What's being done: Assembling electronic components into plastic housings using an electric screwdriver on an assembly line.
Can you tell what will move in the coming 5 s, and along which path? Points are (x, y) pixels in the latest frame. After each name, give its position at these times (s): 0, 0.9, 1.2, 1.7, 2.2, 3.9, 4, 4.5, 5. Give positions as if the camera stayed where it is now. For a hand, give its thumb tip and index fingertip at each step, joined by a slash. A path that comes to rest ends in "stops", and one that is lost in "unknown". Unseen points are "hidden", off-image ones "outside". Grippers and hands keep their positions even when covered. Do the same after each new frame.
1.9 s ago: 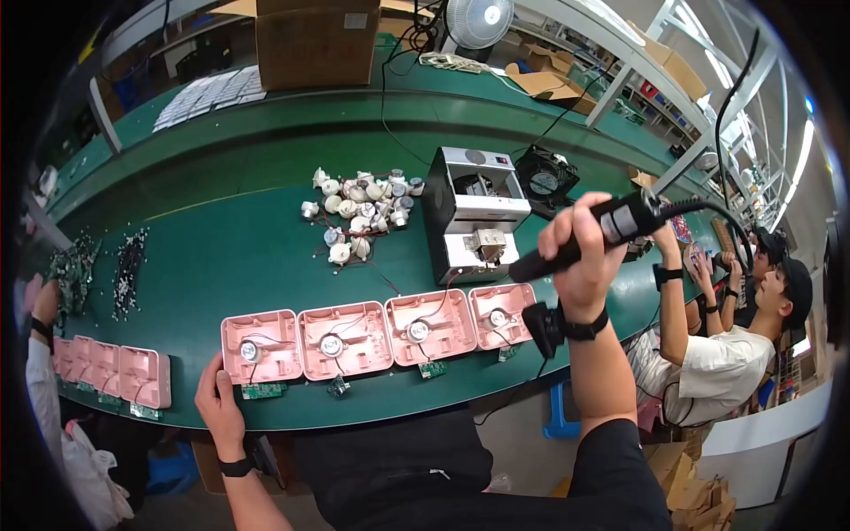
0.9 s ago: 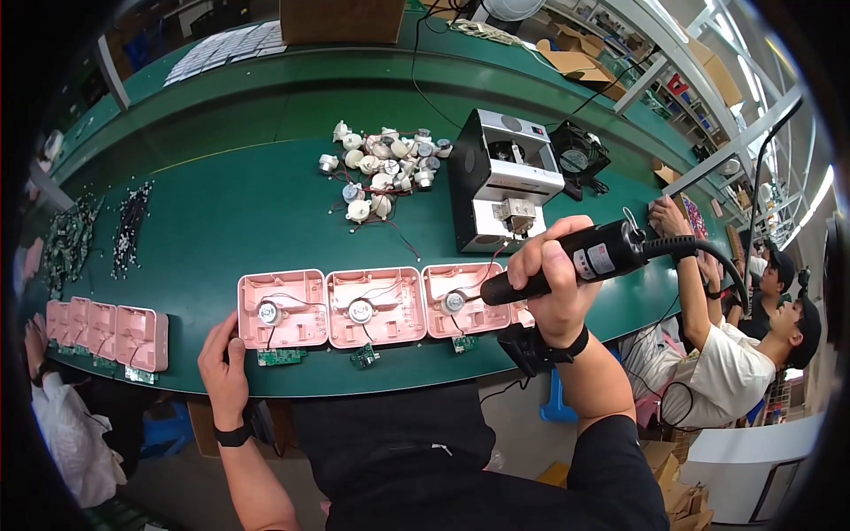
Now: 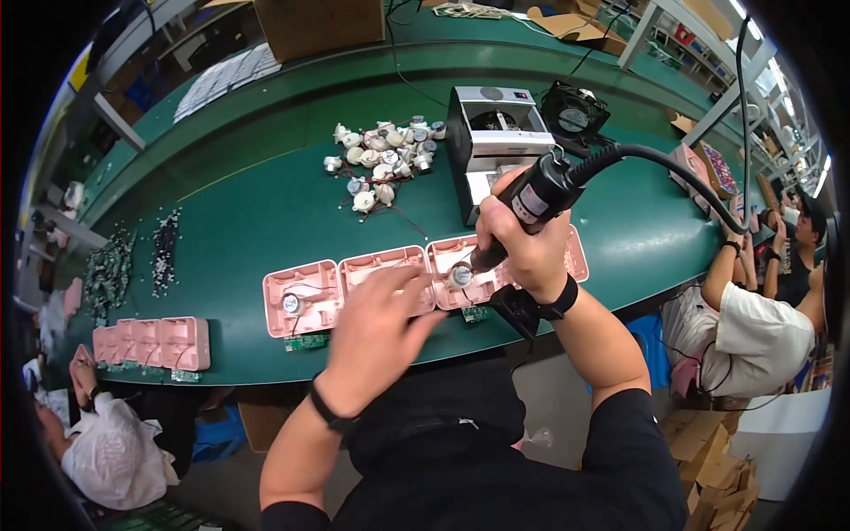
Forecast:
black electric screwdriver: (529, 207) (518, 217) (518, 215) (591, 234) (596, 240) (549, 212) (554, 210) (546, 215) (532, 221)
left hand: (427, 313)/(419, 282) (442, 284)/(448, 277) (445, 285)/(448, 277) (452, 290)/(464, 276) (446, 291)/(460, 277) (452, 283)/(464, 252) (452, 282)/(463, 253) (452, 282)/(464, 257) (456, 286)/(466, 261)
right hand: (483, 210)/(496, 195) (476, 216)/(491, 205) (475, 213)/(489, 203) (552, 223)/(565, 202) (555, 232)/(570, 217) (490, 210)/(506, 194) (490, 210)/(505, 194) (496, 209)/(507, 189) (482, 219)/(494, 205)

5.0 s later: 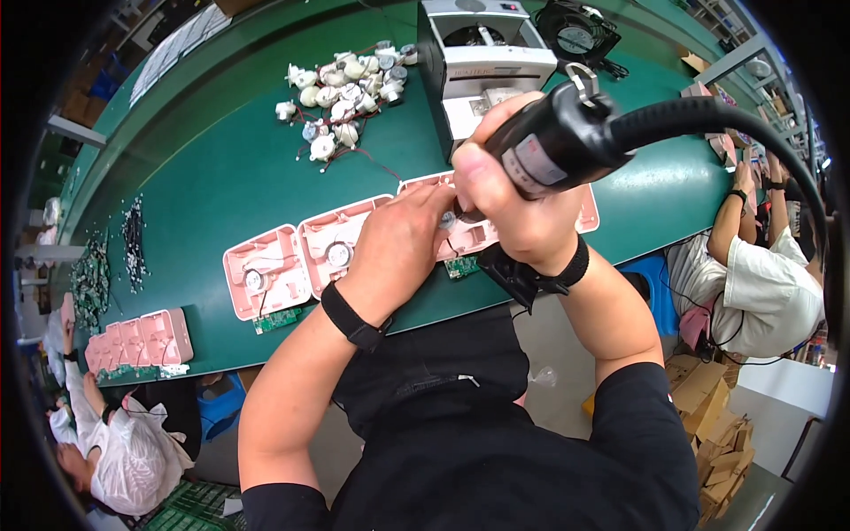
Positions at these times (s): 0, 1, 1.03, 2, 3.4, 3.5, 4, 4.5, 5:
black electric screwdriver: (534, 157) (604, 32) (604, 34) (620, 187) (716, 163) (752, 198) (729, 235) (739, 222) (732, 189)
pink housing with motor: (267, 272) (267, 272) (267, 272) (337, 257) (380, 242) (382, 241) (394, 244) (404, 245) (440, 220)
pink housing with motor: (340, 244) (340, 244) (340, 244) (434, 239) (527, 205) (527, 205) (527, 205) (527, 205) (576, 186)
pink housing with motor: (450, 215) (456, 207) (456, 207) (531, 213) (649, 163) (649, 163) (649, 163) (649, 163) (672, 154)
pink housing with motor: (582, 210) (582, 210) (582, 210) hidden hidden (677, 192) (652, 211) (661, 197) (686, 161)
left hand: (439, 231)/(449, 201) (225, 288)/(213, 278) (226, 287)/(216, 278) (295, 267)/(289, 249) (347, 265)/(312, 223) (349, 265)/(313, 224) (360, 269)/(324, 226) (365, 268)/(329, 227) (399, 243)/(359, 199)
right hand: (462, 154)/(479, 134) outside outside (584, 161)/(600, 136) (702, 131)/(699, 119) (759, 167)/(753, 157) (728, 204)/(729, 212) (739, 194)/(739, 196) (725, 159)/(724, 163)

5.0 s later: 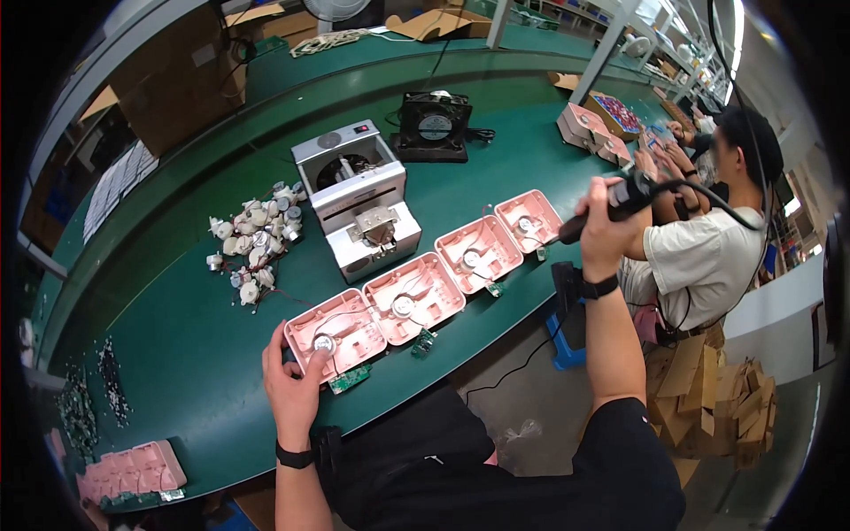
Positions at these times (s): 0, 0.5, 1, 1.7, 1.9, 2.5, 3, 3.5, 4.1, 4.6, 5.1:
black electric screwdriver: (607, 207) (441, 143) (472, 207) (458, 237) (454, 241) (465, 174) (445, 207) (420, 230) (436, 136) (398, 208) (344, 221)
pink housing with motor: (335, 336) (342, 328) (341, 321) (336, 316) (335, 315) (332, 310) (331, 305) (327, 298) (324, 289) (320, 279) (315, 272)
pink housing with motor: (413, 297) (407, 298) (383, 292) (383, 292) (383, 292) (383, 292) (383, 292) (383, 292) (383, 292) (368, 254) (378, 238)
pink housing with motor: (478, 254) (456, 213) (441, 188) stops
pink housing with motor: (529, 220) (484, 166) stops
left hand: (318, 351)/(281, 322) (328, 345)/(291, 319) (327, 338)/(291, 311) (323, 332)/(286, 307) (324, 330)/(286, 305) (321, 326)/(284, 301) (319, 320)/(283, 296) (314, 313)/(279, 290) (314, 305)/(278, 284) (313, 294)/(275, 274) (310, 287)/(272, 267)
right hand: (593, 180)/(594, 183) (414, 115)/(414, 116) (447, 188)/(446, 178) (430, 226)/(436, 211) (423, 232)/(430, 218) (440, 149)/(442, 132) (418, 194)/(420, 180) (389, 227)/(395, 213) (423, 108)/(424, 99) (374, 197)/(370, 180) (307, 238)/(312, 213)

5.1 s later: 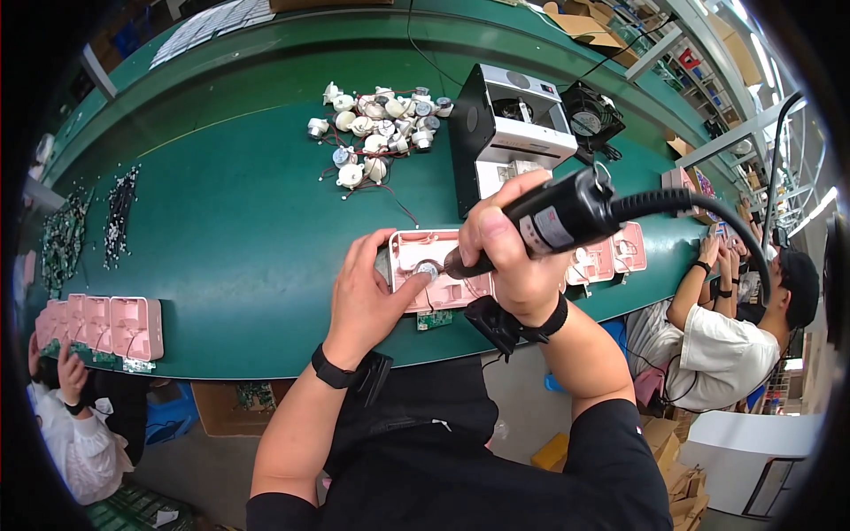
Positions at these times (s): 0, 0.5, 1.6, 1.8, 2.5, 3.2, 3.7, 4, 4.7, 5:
black electric screwdriver: (534, 226) (662, 160) (638, 130) (636, 160) (472, 218) (514, 209) (281, 277) (291, 270) (297, 294) (299, 299)
pink housing with motor: (438, 269) (441, 263) (439, 262) (440, 262) (434, 260) (437, 261) (437, 261) (434, 264) (622, 256) (618, 258)
pink housing with motor: (533, 268) (537, 260) (537, 260) (537, 260) (537, 260) (537, 260) (537, 260) (539, 257) (689, 252) (676, 259)
left hand: (423, 282)/(391, 238) (429, 281)/(395, 225) (427, 279)/(394, 217) (429, 279)/(396, 222) (434, 278)/(402, 218) (424, 290)/(376, 218) (342, 327)/(337, 322) (337, 319)/(330, 319) (342, 340)/(334, 338) (343, 346)/(335, 343)
right hand: (481, 220)/(497, 197) (652, 117)/(649, 111) (633, 82)/(624, 84) (638, 107)/(626, 103) (412, 212)/(442, 188) (450, 178)/(471, 149) (456, 263)/(498, 257) (481, 275)/(501, 284) (667, 262)/(672, 270) (653, 263)/(659, 271)

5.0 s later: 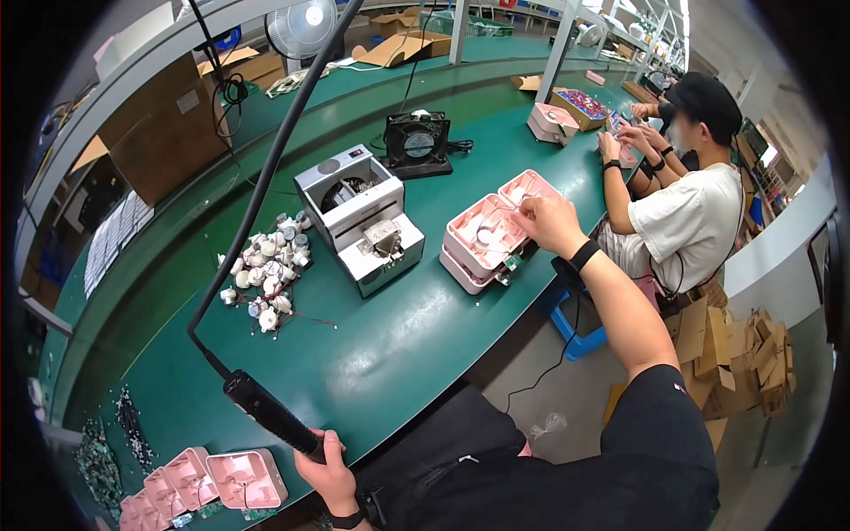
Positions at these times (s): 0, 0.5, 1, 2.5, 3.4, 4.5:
black electric screwdriver: (276, 417) (279, 421) (285, 422) (399, 382) (410, 373) (419, 381)
pink housing with motor: (486, 234) (490, 235) (528, 202) (592, 150) stops
pink housing with motor: (531, 198) (536, 199) (561, 173) (555, 121) stops
pink housing with motor: (471, 269) (471, 269) (508, 228) (581, 163) stops
empty pink housing with circuit board: (247, 479) (247, 479) (247, 479) (260, 481) (246, 454) (372, 389)
empty pink housing with circuit board: (191, 479) (191, 479) (191, 479) (191, 479) (205, 488) (309, 427)
empty pink housing with circuit board: (162, 496) (162, 496) (162, 496) (162, 496) (162, 496) (246, 460)
empty pink housing with circuit board: (129, 501) (129, 501) (129, 501) (129, 501) (129, 501) (201, 489)
left hand: (327, 431)/(321, 434) (329, 436)/(324, 438) (333, 439)/(328, 442) (311, 495)/(285, 483) (203, 495)/(186, 494) (227, 491)/(223, 489)
right hand: (515, 216)/(526, 217) (436, 339)/(434, 297) (493, 279)/(497, 238) (399, 358)/(392, 353) (419, 357)/(406, 351) (407, 371)/(401, 344)

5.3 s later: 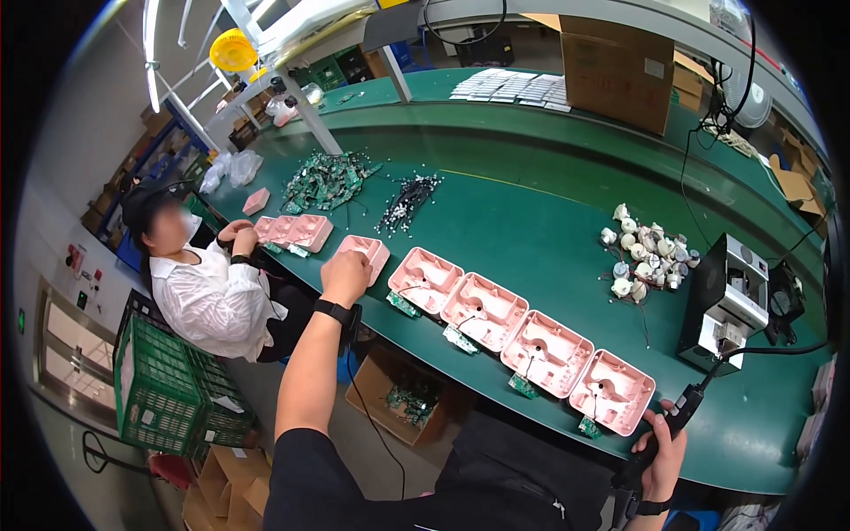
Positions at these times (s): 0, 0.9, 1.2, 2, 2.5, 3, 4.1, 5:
black electric screwdriver: hidden (709, 436) (721, 431) (735, 373) (725, 386) (725, 386) hidden hidden
empty pink housing with circuit board: (612, 392) (668, 396) (679, 393) stops
empty pink housing with circuit board: (546, 353) (609, 367) (629, 368) stops
empty pink housing with circuit board: (485, 312) (542, 330) (565, 335) stops
empty pink housing with circuit board: (425, 281) (474, 300) (502, 313) stops
small white motor with wires: (608, 236) (608, 236) (608, 236) (608, 236) hidden hidden (489, 388) (539, 389)
small white motor with wires: hidden (616, 217) (616, 217) (616, 217) (616, 217) (616, 217) (589, 223) (563, 233)
left hand: (366, 265)/(362, 268) (449, 291)/(438, 284) (463, 298)/(452, 287) (588, 256)/(600, 225) (593, 244)/(620, 223) (572, 261)/(586, 247) (498, 369)/(507, 377) (526, 355)/(557, 367)

